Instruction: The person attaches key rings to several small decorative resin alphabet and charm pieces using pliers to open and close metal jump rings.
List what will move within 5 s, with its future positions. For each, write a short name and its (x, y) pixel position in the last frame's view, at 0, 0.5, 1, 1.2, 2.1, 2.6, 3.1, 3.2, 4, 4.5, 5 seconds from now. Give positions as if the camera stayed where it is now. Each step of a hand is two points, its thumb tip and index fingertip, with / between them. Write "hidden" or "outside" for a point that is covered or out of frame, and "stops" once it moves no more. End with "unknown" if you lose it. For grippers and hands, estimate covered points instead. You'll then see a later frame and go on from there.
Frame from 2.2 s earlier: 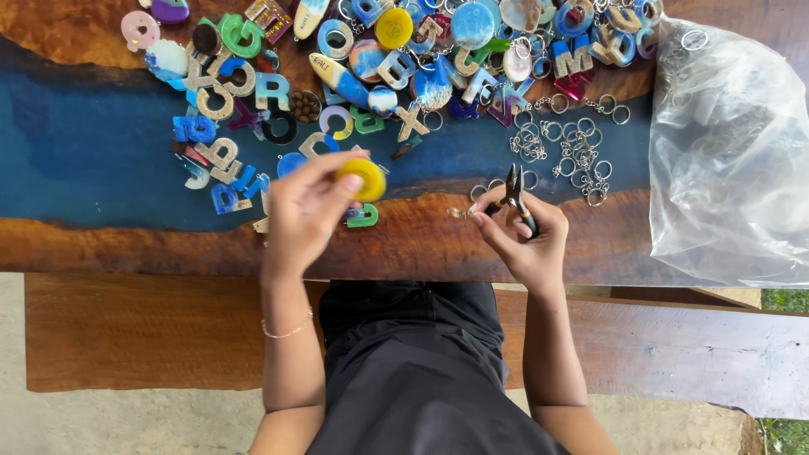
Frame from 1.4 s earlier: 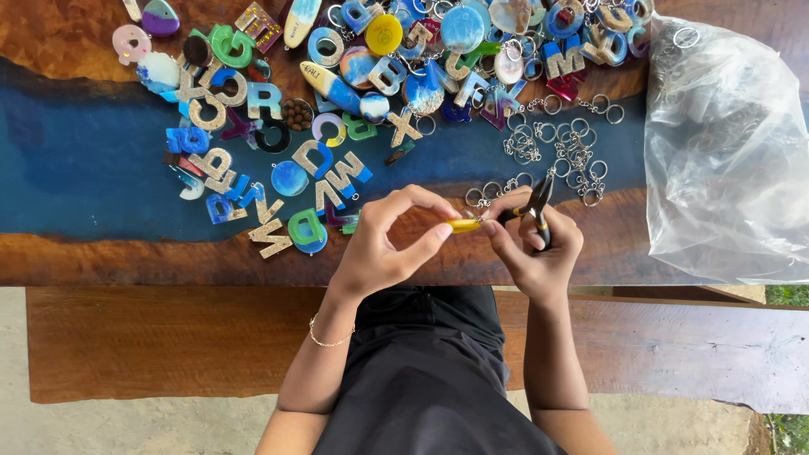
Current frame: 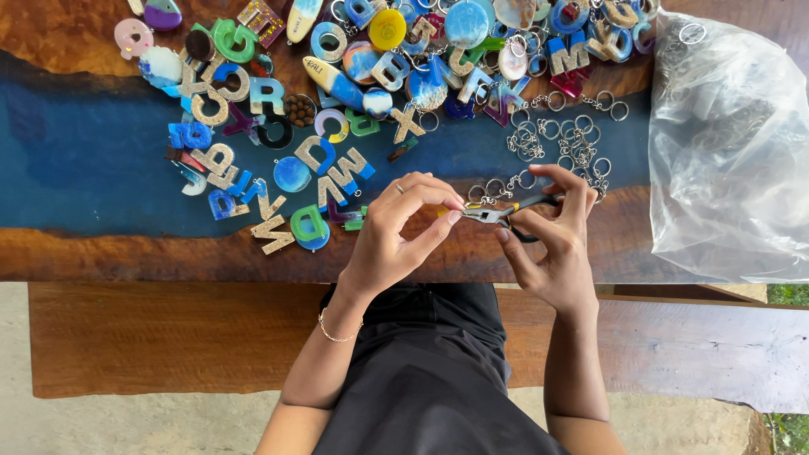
needle-nose pliers: (498, 215) (493, 213) (495, 216) (494, 219) (494, 216) (528, 224) (548, 219) (550, 216) (544, 213) (546, 210) (559, 210)
yellow round resin charm: (455, 209) (463, 199) (459, 202) (462, 205) (465, 202) (447, 140) (423, 91) stops
blue round resin charm: (292, 173) (292, 173) (292, 173) (292, 173) (292, 173) (292, 173) (292, 173) (292, 173) (295, 178) (339, 163) (439, 182)
silver key ring with chain: (460, 211) (462, 207) (459, 209) (461, 211) (458, 208) (459, 123) hidden hidden hidden hidden hidden
left hand: (459, 213)/(459, 213) (460, 207)/(461, 208) (459, 206)/(460, 209) (459, 209)/(460, 209) (457, 206)/(457, 208) (440, 133)/(447, 133) (316, 88)/(327, 80) (249, 112)/(270, 107) (306, 191)/(293, 150) (344, 183)/(323, 137) (437, 202)/(432, 165)
right hand: (497, 224)/(506, 229) (481, 225)/(489, 225) (493, 226)/(501, 228) (492, 228)/(501, 233) (499, 222)/(503, 231) (527, 237)/(519, 253) (548, 235)/(539, 253) (549, 230)/(540, 249) (546, 225)/(536, 247) (547, 225)/(535, 245) (560, 226)/(542, 245)

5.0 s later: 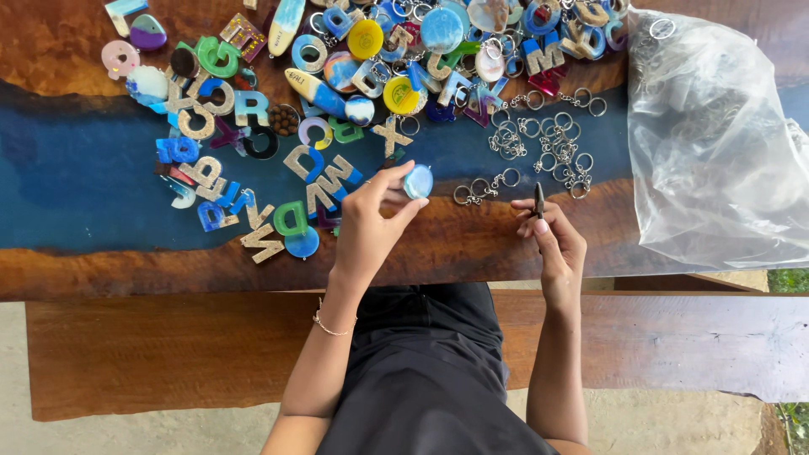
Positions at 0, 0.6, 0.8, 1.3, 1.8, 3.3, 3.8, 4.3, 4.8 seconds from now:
needle-nose pliers: (538, 203) (590, 205) (589, 204) (544, 194) (573, 195) (527, 212) (529, 207) (498, 214) (496, 215)
blue round resin charm: (418, 182) (427, 190) stops
silver key ring with chain: (507, 178) (507, 178) (507, 178) (507, 178) (525, 193) (478, 219) (474, 210) (458, 203) (458, 205)
left hand: (420, 202)/(412, 166) (481, 199)/(476, 184) (497, 186)/(498, 173) (483, 189)/(483, 185) (503, 182)/(530, 179) (475, 226)/(477, 219) (473, 215)/(473, 213) (456, 207)/(453, 206) (457, 207)/(456, 207)
right hand: (540, 219)/(525, 239) (591, 216)/(568, 235) (587, 218)/(566, 237) (512, 189)/(531, 198) (535, 199)/(556, 222) (479, 220)/(517, 250) (489, 208)/(496, 228) (502, 218)/(509, 232) (499, 219)/(508, 233)

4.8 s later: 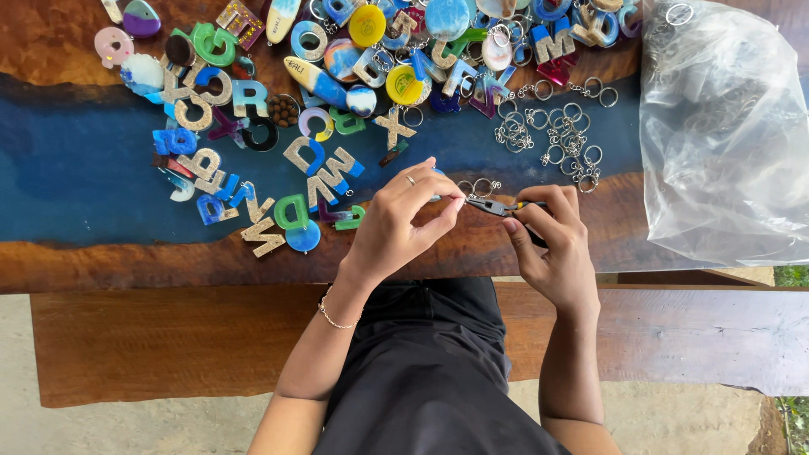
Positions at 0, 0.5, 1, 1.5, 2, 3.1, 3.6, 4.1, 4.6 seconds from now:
needle-nose pliers: (503, 210) (503, 211) (503, 210) (505, 209) (523, 209) (500, 229) (501, 235) (495, 203) (487, 200)
blue round resin charm: (435, 188) (435, 188) (435, 188) (435, 188) (431, 182) (451, 219) (452, 223) (444, 203) (459, 190)
silver key ring with chain: (464, 198) (465, 201) (464, 198) (465, 201) (483, 199) (476, 222) (477, 226) (465, 191) (452, 180)
left hand: (463, 201)/(462, 202) (464, 202)/(465, 203) (461, 195)/(463, 200) (461, 195)/(465, 198) (437, 199)/(438, 157) (446, 245)/(447, 183) (445, 247)/(447, 185) (444, 219)/(444, 166) (451, 188)/(451, 182)
right hand: (507, 214)/(515, 228) (508, 216)/(521, 231) (508, 214)/(517, 230) (508, 212)/(513, 228) (526, 213)/(531, 231) (507, 228)/(524, 259) (510, 233)/(520, 264) (503, 210)/(509, 237) (490, 205)/(494, 223)

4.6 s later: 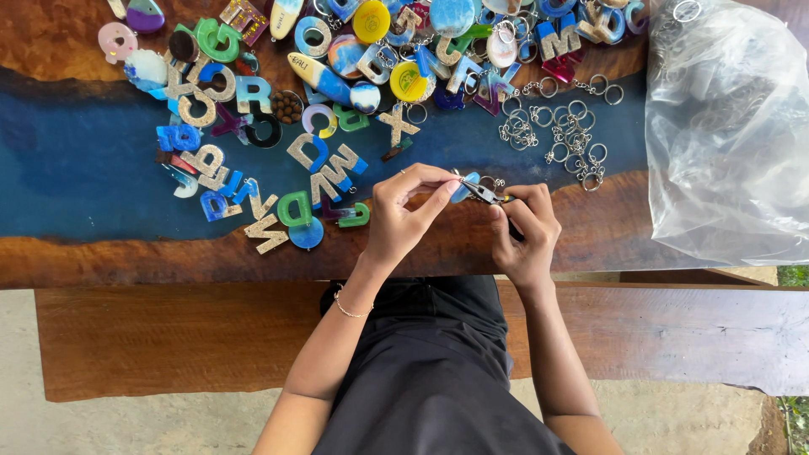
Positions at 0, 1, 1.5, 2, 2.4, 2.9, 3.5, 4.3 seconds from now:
needle-nose pliers: (492, 197) (491, 203) (488, 206) (523, 207) (511, 205) (503, 208) (512, 205) (643, 160)
blue round resin charm: (464, 187) (466, 190) (464, 196) (346, 40) stops
gold and blue resin letter C: (197, 109) (197, 109) (197, 109) (197, 109) (197, 109) (206, 112) (336, 147) (439, 198)
silver key ring with chain: (458, 177) (459, 189) (454, 192) (320, 15) (305, 71) stops
left hand: (456, 185)/(456, 180) (459, 193)/(461, 195) (456, 195)/(456, 198) (331, 26)/(330, 26) (297, 70)/(301, 69) (227, 137)/(201, 95) (321, 150)/(319, 127) (432, 192)/(438, 185)
right hand: (494, 203)/(498, 221) (488, 209)/(501, 226) (489, 210)/(499, 230) (529, 217)/(512, 231) (519, 215)/(505, 233) (511, 218)/(496, 232) (523, 213)/(514, 243) (611, 162)/(614, 173)

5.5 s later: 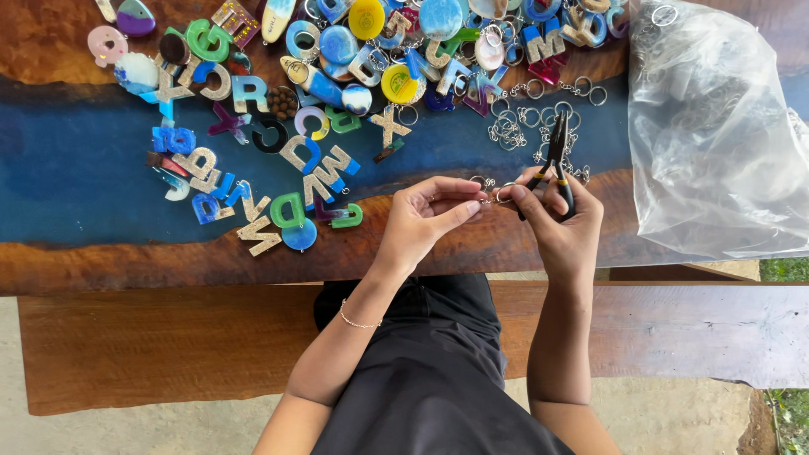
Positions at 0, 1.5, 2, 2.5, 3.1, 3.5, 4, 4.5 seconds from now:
needle-nose pliers: (554, 162) (594, 150) (612, 135) (594, 138) (542, 184) (536, 178) (531, 180) (530, 165)
silver key ring with chain: (499, 196) (532, 171) (568, 176) (561, 174) (509, 177) (494, 188) (487, 190) (482, 189)
left hand: (479, 208)/(477, 185) (479, 196)/(503, 175) (442, 189)/(466, 180) (445, 192)/(468, 188) (498, 192)/(503, 176) (487, 195)/(492, 188) (483, 191)/(487, 185) (476, 190)/(483, 195)
right hand: (515, 185)/(552, 220) (541, 162)/(585, 205) (579, 147)/(589, 167) (574, 147)/(586, 177) (501, 191)/(553, 229) (493, 192)/(545, 228) (484, 196)/(538, 233) (486, 194)/(536, 222)

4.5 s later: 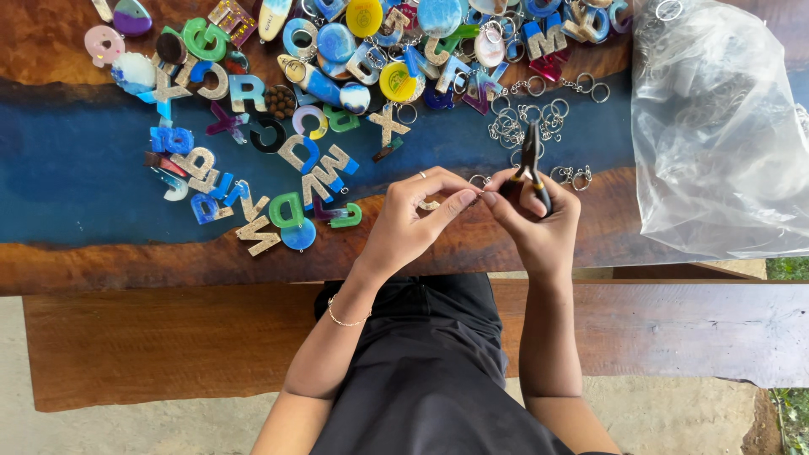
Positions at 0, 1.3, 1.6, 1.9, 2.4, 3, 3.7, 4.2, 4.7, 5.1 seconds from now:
needle-nose pliers: (528, 167) (523, 179) (524, 178) (512, 185) (509, 185) (508, 184) (496, 191) stops
silver key ring with chain: (480, 191) (472, 191) (476, 190) (477, 196) (472, 190) (473, 189) (457, 178) stops
left hand: (473, 192)/(480, 198) (467, 197)/(471, 192) (471, 200)/(476, 194) (472, 206)/(473, 197) (469, 195)/(466, 196) (468, 193)/(468, 193) (451, 179)/(453, 182) stops
right hand: (483, 196)/(535, 225) (474, 193)/(527, 233) (473, 196)/(524, 230) (476, 199)/(523, 232) (475, 193)/(519, 230) (472, 199)/(517, 231) (506, 203)/(516, 228) stops

